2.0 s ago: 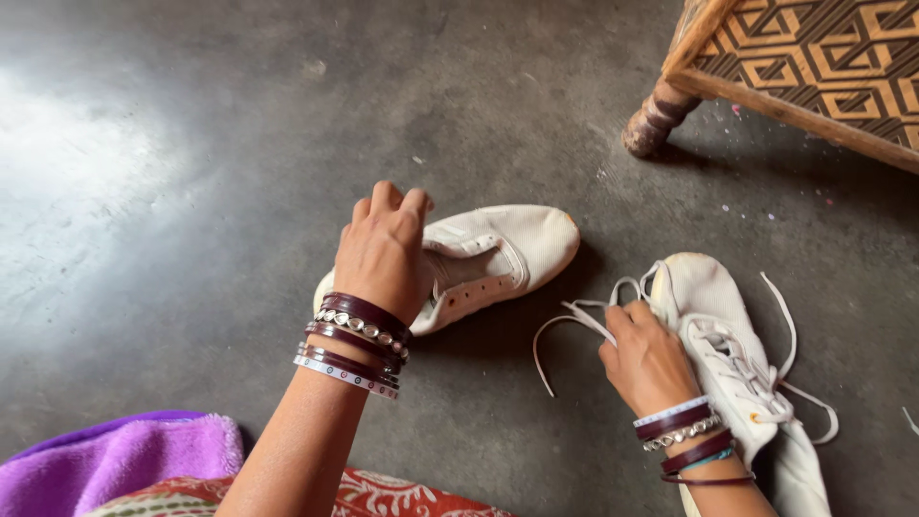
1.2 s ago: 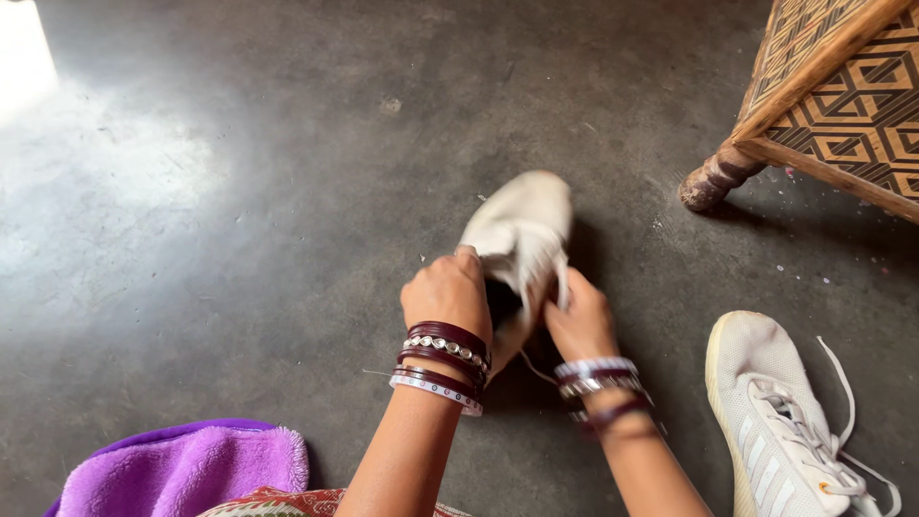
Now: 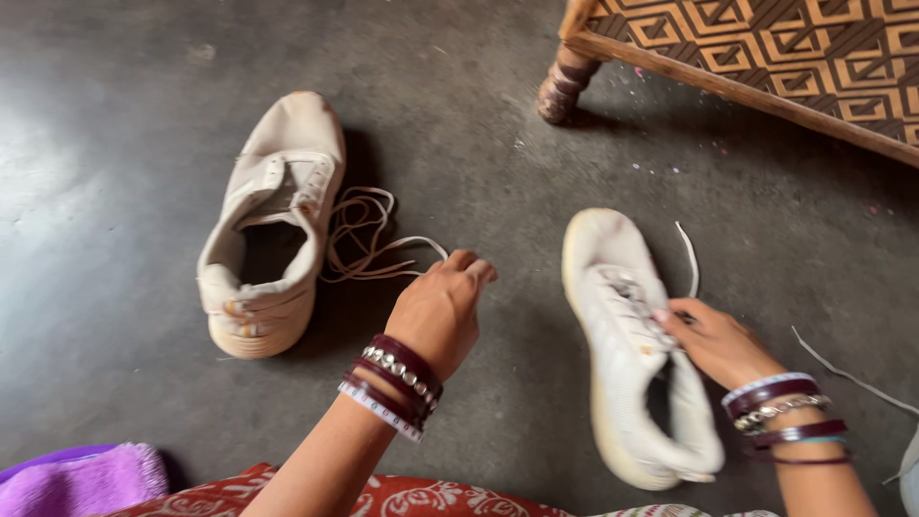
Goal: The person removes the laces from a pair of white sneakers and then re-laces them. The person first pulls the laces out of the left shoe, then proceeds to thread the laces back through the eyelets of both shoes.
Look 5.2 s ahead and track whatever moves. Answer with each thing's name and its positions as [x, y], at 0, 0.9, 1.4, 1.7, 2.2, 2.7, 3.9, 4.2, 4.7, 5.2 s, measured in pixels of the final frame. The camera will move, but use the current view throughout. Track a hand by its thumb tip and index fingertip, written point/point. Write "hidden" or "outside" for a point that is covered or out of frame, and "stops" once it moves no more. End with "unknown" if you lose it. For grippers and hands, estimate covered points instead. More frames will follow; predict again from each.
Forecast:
white sneaker with a lace: [636, 349] [493, 349] [499, 349] [502, 345] [497, 350] [504, 347] [496, 337] stops
white shoelace: [635, 297] [488, 295] [499, 305] [449, 325] [500, 313] [504, 308] [485, 287] [482, 296] [486, 279] [445, 295]
left hand: [464, 293]/[491, 275] [524, 372]/[528, 324] [464, 268]/[482, 231] [309, 159]/[313, 139] [509, 346]/[503, 274] [498, 346]/[494, 296] [524, 335]/[546, 292] [447, 255]/[455, 221] [514, 333]/[535, 303] [330, 192]/[352, 173]
right hand: [662, 318]/[669, 313] [532, 359]/[539, 344] [537, 354]/[536, 314] [539, 348]/[545, 328] [526, 360]/[534, 335] [552, 337]/[547, 313] [546, 336]/[542, 309] [542, 334]/[540, 320] [544, 334]/[538, 314] [540, 333]/[539, 322]

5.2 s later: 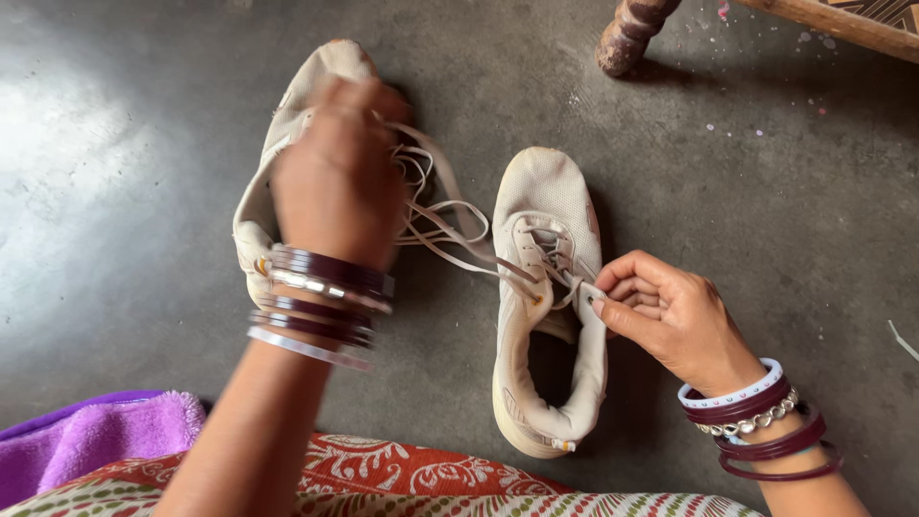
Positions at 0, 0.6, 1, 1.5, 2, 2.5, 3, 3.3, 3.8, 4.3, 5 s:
white sneaker with a lace: [550, 303] [554, 305] [558, 308] [556, 311] [566, 315] [566, 314] [568, 315] [564, 313] [570, 316] [570, 313] [532, 309]
white shoelace: [495, 251] [559, 261] [572, 266] [575, 272] [614, 276] [598, 271] [606, 274] [586, 270] [622, 295] [602, 263] [570, 303]
left hand: [374, 135]/[398, 113] [551, 310]/[539, 256] [536, 305]/[540, 268] [547, 311]/[546, 276] [548, 310]/[549, 280] [547, 309]/[550, 278] [563, 299]/[560, 275] [554, 287]/[559, 264] [563, 279]/[556, 267] [546, 294]/[567, 270] [542, 318]/[574, 234]
right hand: [599, 306]/[598, 293] [600, 304]/[593, 269] [597, 300]/[593, 281] [588, 298]/[597, 262] [677, 253]/[694, 240] [627, 280]/[636, 271] [649, 274]/[651, 248] [584, 306]/[588, 289] [723, 268]/[745, 241] [600, 302]/[594, 289] [594, 293]/[587, 282]

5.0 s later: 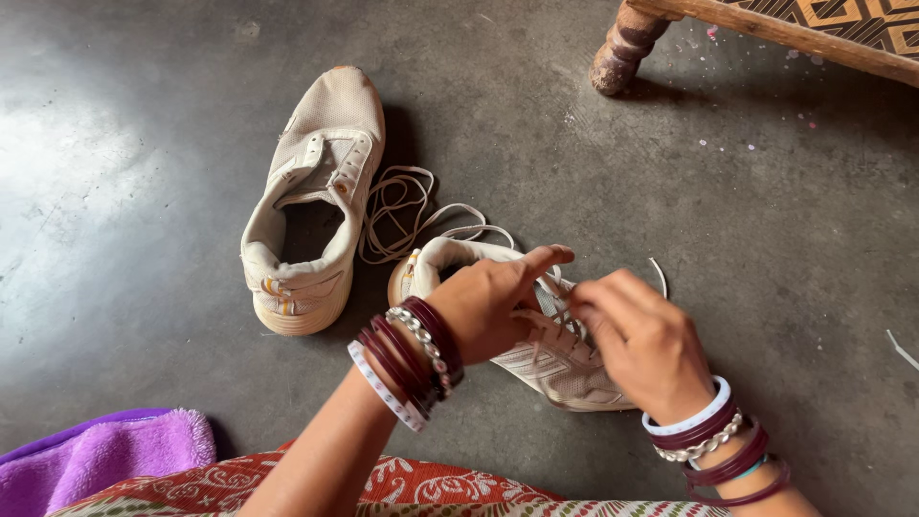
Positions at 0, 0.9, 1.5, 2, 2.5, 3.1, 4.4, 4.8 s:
white sneaker with a lace: [528, 325] [544, 339] [545, 341] [545, 337] [546, 317] [523, 316] [525, 333] [519, 328]
white shoelace: [566, 319] [575, 321] [575, 339] [584, 315] [588, 289] [545, 315] [561, 323] [552, 327]
left hand: [539, 334]/[568, 250] [548, 336]/[596, 242] [547, 335]/[592, 252] [541, 330]/[590, 252] [523, 310]/[570, 245] [501, 321]/[536, 273] [497, 312]/[527, 272] [532, 283]/[540, 273]
right hand: [591, 307]/[583, 296] [615, 299]/[613, 290] [589, 327]/[577, 309] [622, 299]/[608, 278] [642, 265]/[643, 261] [577, 314]/[573, 304] [595, 298]/[597, 285] [561, 323]/[566, 309]

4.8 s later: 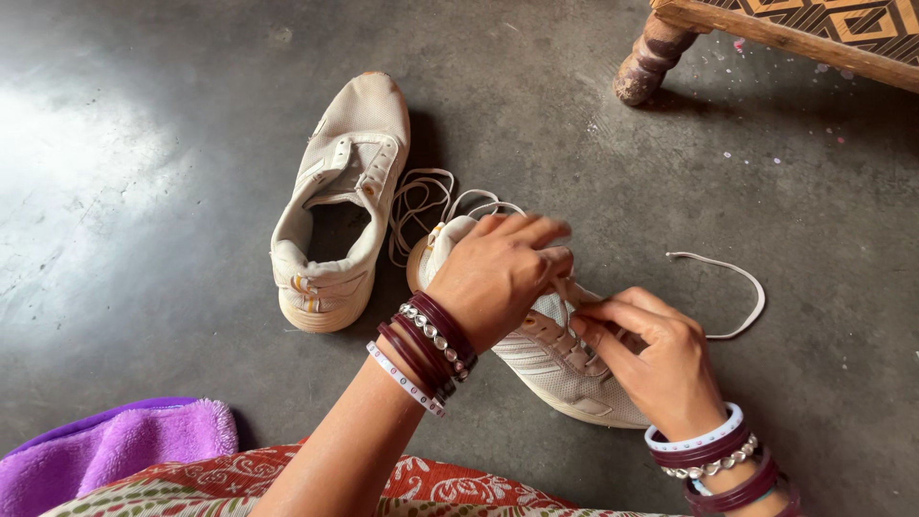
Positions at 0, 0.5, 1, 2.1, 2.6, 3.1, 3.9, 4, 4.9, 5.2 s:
white sneaker with a lace: [538, 327] [556, 329] [567, 310] [555, 304] [559, 310] [560, 314] [564, 314] [563, 314] [566, 331] [569, 332]
white shoelace: [573, 327] [579, 301] [603, 282] [592, 267] [620, 267] [612, 278] [618, 270] [626, 268] [617, 267] [623, 260]
left hand: [553, 283]/[561, 273] [559, 273]/[565, 259] [562, 263]/[565, 252] [554, 258]/[550, 244] [550, 260]/[543, 243] [556, 270]/[542, 254] [555, 276]/[548, 256] [550, 274]/[544, 256] [555, 312]/[546, 261] [580, 324]/[601, 259]
right hand: [581, 323]/[586, 310] [590, 322]/[588, 306] [617, 303]/[616, 291] [580, 301]/[588, 285] [694, 269]/[701, 266] [633, 288]/[642, 259] [702, 265]/[708, 264] [743, 265]/[753, 267] [589, 337]/[602, 310] [631, 321]/[616, 312]

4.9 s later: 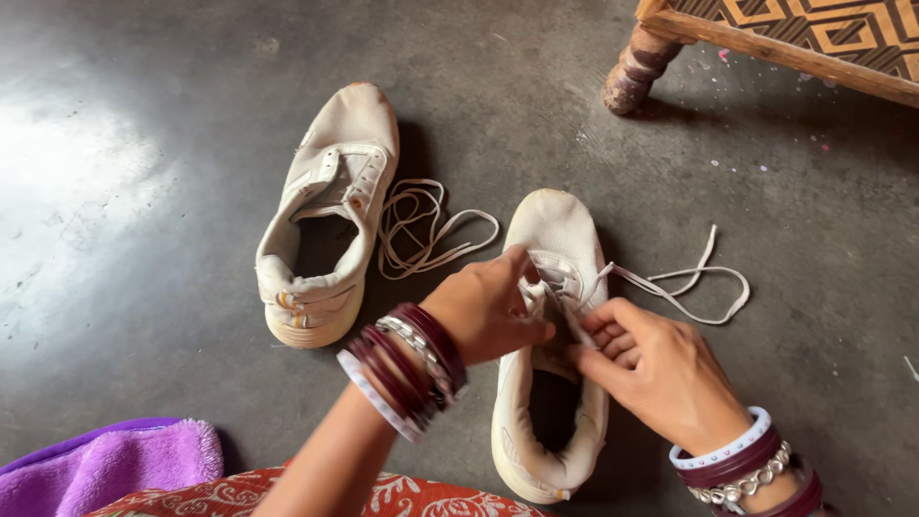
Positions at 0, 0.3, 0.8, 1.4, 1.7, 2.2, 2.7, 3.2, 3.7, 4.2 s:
white shoelace: [603, 281] [609, 274] [600, 277] [599, 274] [593, 277] [525, 274] [568, 290] [518, 277] [524, 269] [539, 286]
left hand: [541, 326]/[533, 276] [566, 338]/[587, 275] [567, 319]/[586, 264] [571, 300]/[581, 282] [565, 313]/[578, 300] [436, 220]/[447, 201] [557, 315]/[578, 264] [422, 226]/[434, 192] [559, 305]/[576, 270] [508, 233]/[529, 204]
right hand: [575, 351]/[588, 323] [617, 335]/[602, 325] [593, 325]/[599, 308] [601, 315]/[606, 299] [600, 316]/[601, 297] [590, 315]/[598, 304] [597, 323]/[600, 306] [591, 323]/[596, 309] [603, 319]/[601, 298] [607, 310]/[608, 295]

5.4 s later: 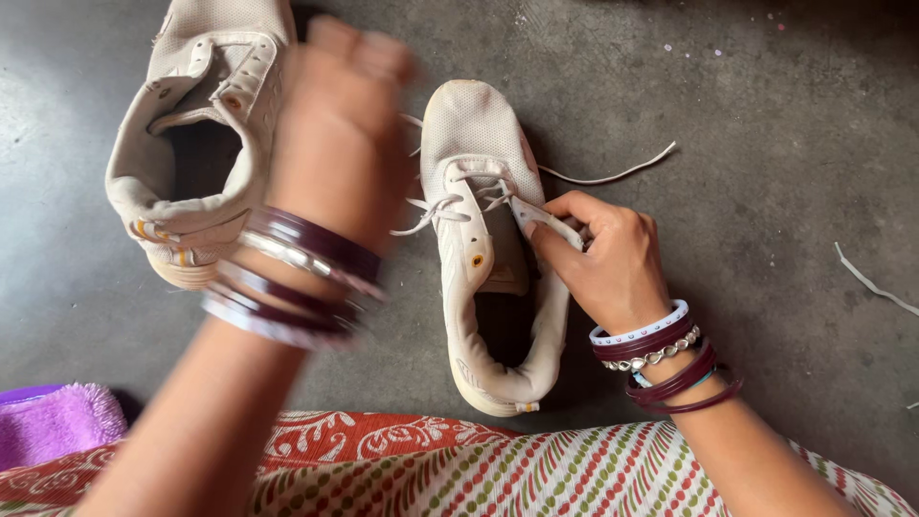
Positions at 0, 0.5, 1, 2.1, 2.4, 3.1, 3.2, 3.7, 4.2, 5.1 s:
white sneaker with a lace: [491, 251] [499, 247] [507, 256] [500, 268] [500, 267] [495, 270] [494, 270] [489, 274] [490, 281] [477, 279]
white shoelace: [459, 204] [501, 190] [510, 202] [555, 199] [552, 219] [554, 203] [563, 208] [496, 214] [585, 226] [527, 268]
left hand: [387, 120]/[412, 83] [465, 237]/[463, 154] [478, 227]/[464, 146] [475, 225]/[459, 148] [474, 224]/[462, 147] [466, 232]/[461, 149] [467, 232]/[462, 150] [480, 236]/[477, 169] [461, 237]/[465, 164] [473, 175]/[484, 143]
right hand: [537, 226]/[543, 216] [551, 231]/[549, 200] [540, 248]/[530, 208] [620, 170]/[615, 188] [600, 172]/[604, 196] [622, 186]/[632, 184] [651, 189]/[660, 188] [516, 231]/[523, 220] [684, 184]/[694, 188] [545, 248]/[545, 245]

